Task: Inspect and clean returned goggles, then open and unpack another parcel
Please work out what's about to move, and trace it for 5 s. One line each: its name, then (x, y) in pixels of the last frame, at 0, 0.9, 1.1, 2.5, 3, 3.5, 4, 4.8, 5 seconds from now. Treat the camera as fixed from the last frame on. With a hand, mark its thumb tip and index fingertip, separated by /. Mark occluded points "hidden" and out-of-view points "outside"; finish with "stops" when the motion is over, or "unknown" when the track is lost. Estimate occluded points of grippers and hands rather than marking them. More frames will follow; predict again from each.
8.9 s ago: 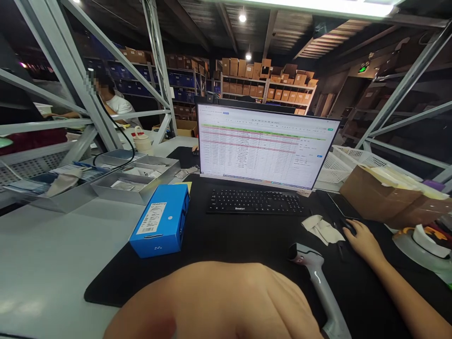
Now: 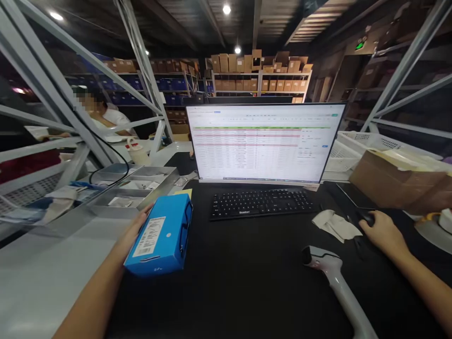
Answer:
left hand: (152, 211)/(155, 204) (159, 217)/(154, 205) (159, 216)/(153, 205) unknown
right hand: (361, 220)/(364, 212) (362, 221)/(362, 211) (361, 221)/(360, 211) (362, 221)/(360, 213) (362, 220)/(361, 213) (359, 221)/(357, 214) stops

